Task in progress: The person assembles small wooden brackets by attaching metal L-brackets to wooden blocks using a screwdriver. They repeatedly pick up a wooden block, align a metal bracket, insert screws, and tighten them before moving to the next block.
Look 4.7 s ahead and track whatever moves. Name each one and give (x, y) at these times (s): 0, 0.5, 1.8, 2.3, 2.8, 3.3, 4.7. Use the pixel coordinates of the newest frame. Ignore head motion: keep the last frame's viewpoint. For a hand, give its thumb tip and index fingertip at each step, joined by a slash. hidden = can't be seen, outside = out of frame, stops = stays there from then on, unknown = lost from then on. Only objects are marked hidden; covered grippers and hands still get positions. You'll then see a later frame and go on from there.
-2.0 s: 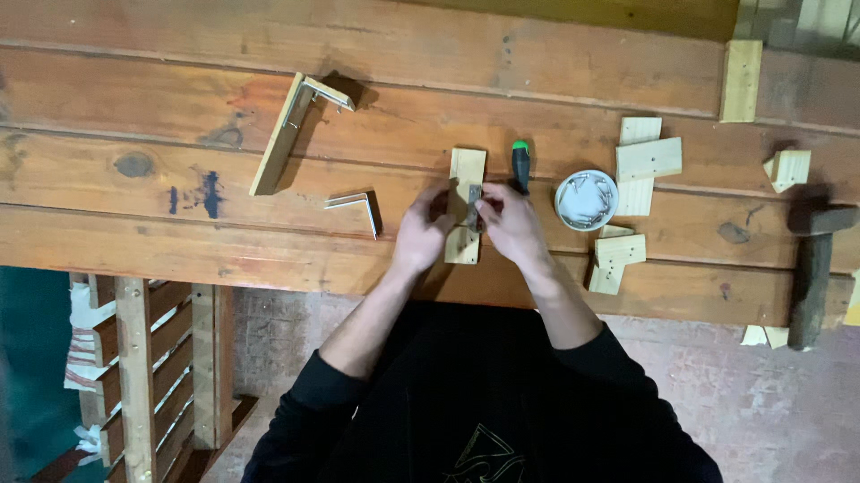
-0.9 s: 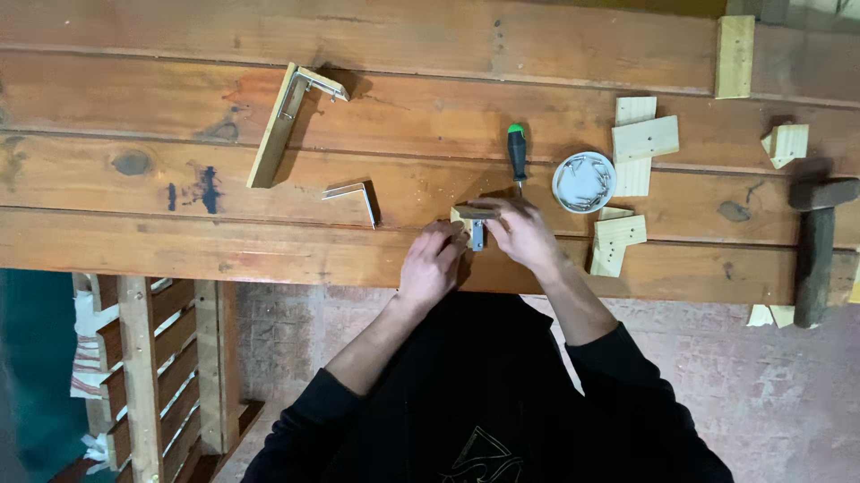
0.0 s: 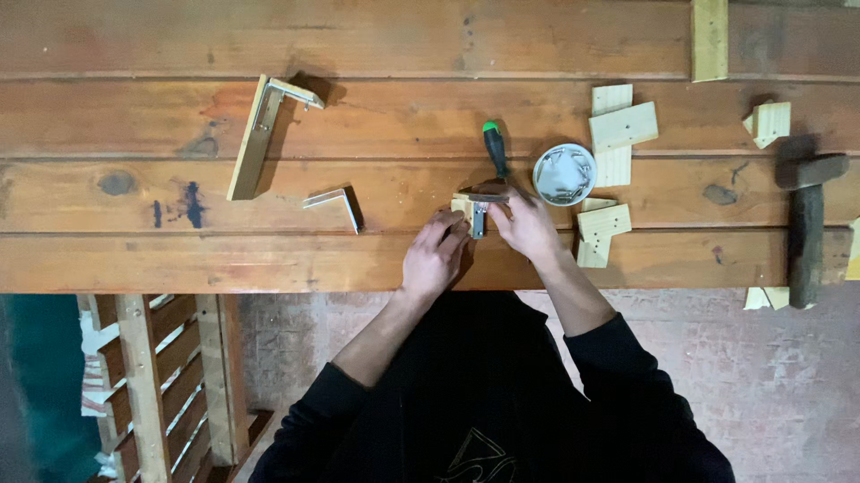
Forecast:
right hand: (482, 200)/(491, 197) (482, 197)/(494, 196) (489, 202)/(493, 188) (489, 203)/(496, 187) (491, 201)/(496, 190) (493, 201)/(494, 188) (514, 209)/(516, 193)

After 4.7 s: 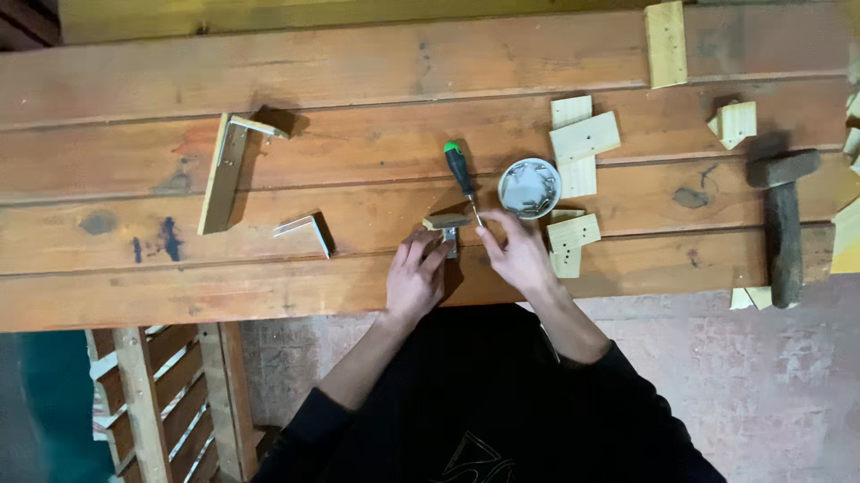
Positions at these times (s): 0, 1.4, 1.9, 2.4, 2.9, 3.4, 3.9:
green and black screwdriver: (466, 188) (466, 188) (466, 188) (466, 188) (466, 188) (460, 196) (550, 244)
right hand: (478, 228)/(478, 213) (456, 234)/(452, 238) (456, 232)/(446, 237) (457, 235)/(447, 240) (463, 238)/(447, 241) (479, 244)/(483, 237) (493, 238)/(496, 233)

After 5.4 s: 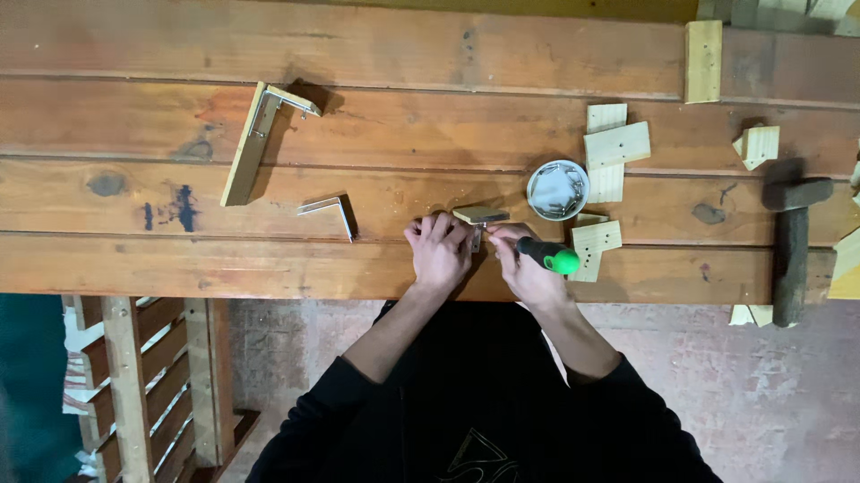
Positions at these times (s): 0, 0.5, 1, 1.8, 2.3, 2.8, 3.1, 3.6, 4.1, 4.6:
green and black screwdriver: (532, 250) (533, 245) (539, 245) (535, 249) (532, 239) (542, 221) (524, 197) (506, 203) stops
left hand: (469, 234)/(468, 237) (471, 235)/(468, 238) (470, 235)/(469, 235) (475, 233)/(472, 233) (471, 233)/(470, 232) (478, 243)/(475, 225) (478, 256)/(476, 221) (477, 253)/(474, 223) (476, 254)/(462, 231) (476, 254)/(461, 236)
right hand: (493, 235)/(494, 233) (484, 234)/(496, 232) (494, 238)/(491, 233) (490, 238)/(497, 234) (488, 231)/(501, 234) (499, 229)/(505, 229) (508, 247)/(512, 240) (502, 251)/(515, 243) (562, 215)/(565, 210) (553, 209)/(559, 218)

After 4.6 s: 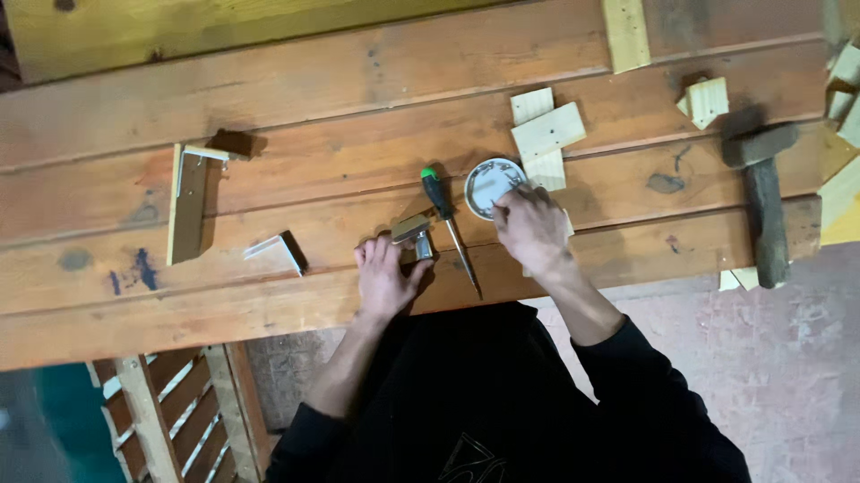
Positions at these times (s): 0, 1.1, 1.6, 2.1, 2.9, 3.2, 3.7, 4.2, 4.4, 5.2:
green and black screwdriver: (446, 217) (446, 217) (446, 217) (446, 217) (446, 217) (505, 209) (501, 271) (480, 279) (469, 291) (464, 301)
left hand: (429, 266)/(409, 251) (429, 260)/(422, 244) (430, 261)/(420, 253) (428, 261)/(421, 258) stops
right hand: (494, 208)/(504, 216) (436, 249)/(440, 246) (436, 254)/(441, 250) (436, 249)/(440, 247) (460, 252)/(469, 246) (468, 245)/(471, 238) (457, 268)/(462, 265) (444, 271)/(450, 269) (438, 276)/(443, 276) (429, 277)/(432, 275)

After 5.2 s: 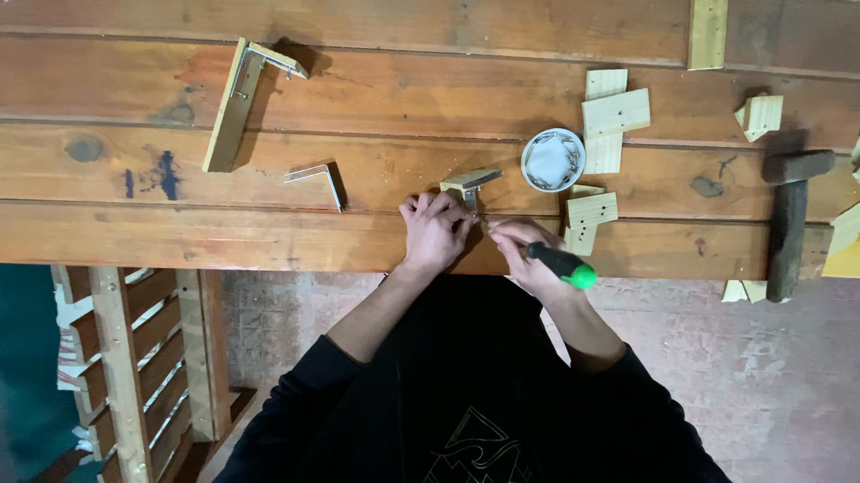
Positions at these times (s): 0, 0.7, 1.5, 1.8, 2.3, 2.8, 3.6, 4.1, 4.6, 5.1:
green and black screwdriver: (539, 254) (533, 254) (531, 254) (534, 235) (546, 221) (509, 164) stops
narrow wooden block: (453, 197) (453, 199) (452, 199) (453, 198) (454, 198) (456, 204) (443, 203) (415, 212) (385, 201) (265, 130)
wooden block with metal L-bracket: (472, 178) (469, 182) (470, 183) (471, 181) (470, 181) (471, 181) (461, 197) (455, 193) (423, 184) (302, 111)
left hand: (474, 218)/(467, 220) (471, 217)/(467, 221) (472, 219)/(469, 220) (473, 218)/(468, 219) (475, 217)/(470, 215) (461, 222)/(467, 223) (470, 203)/(480, 180) (414, 234)/(419, 212) (384, 216)/(384, 200) (260, 157)/(267, 137)
right hand: (490, 230)/(495, 228) (487, 232)/(498, 230) (483, 228)/(493, 230) (481, 220)/(491, 222) (487, 220)/(495, 217) (498, 219)/(509, 206) (453, 216)/(477, 209) (456, 209)/(464, 186) (425, 190)/(428, 179) (304, 119)/(304, 103)

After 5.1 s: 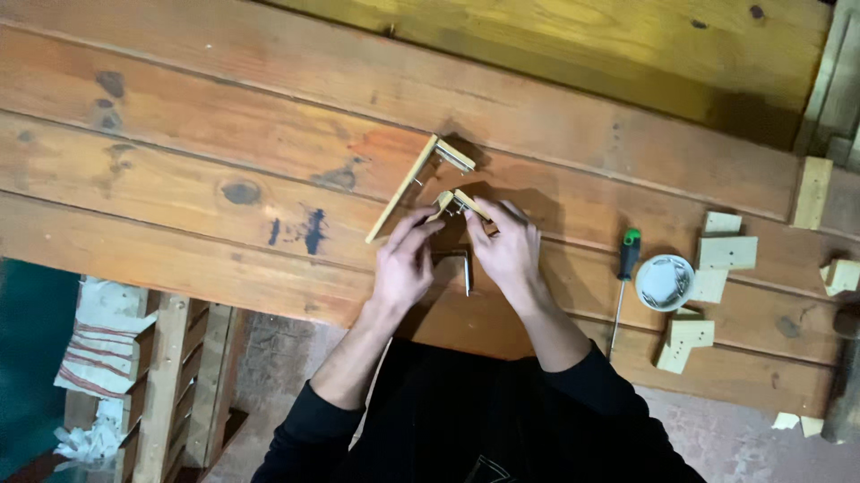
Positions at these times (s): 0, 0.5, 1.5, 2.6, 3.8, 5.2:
narrow wooden block: (434, 215) (424, 196) (419, 214) stops
wooden block with metal L-bracket: (472, 205) (459, 186) stops
small wooden block with holes: (691, 333) (691, 333) (707, 334) (560, 312) (542, 313) (542, 313)
wide wooden block with holes: (727, 252) (727, 252) (727, 252) (727, 252) (725, 251) (556, 274)
left hand: (426, 240)/(444, 226) (423, 222)/(439, 202) (655, 367)/(669, 329) (546, 330)/(554, 315) (709, 272)/(725, 237) (445, 273)/(450, 261)
right hand: (469, 211)/(474, 198) (457, 195)/(469, 183) (654, 342)/(678, 329) (581, 344)/(592, 332) (748, 278)/(763, 267) (559, 293)/(567, 283)

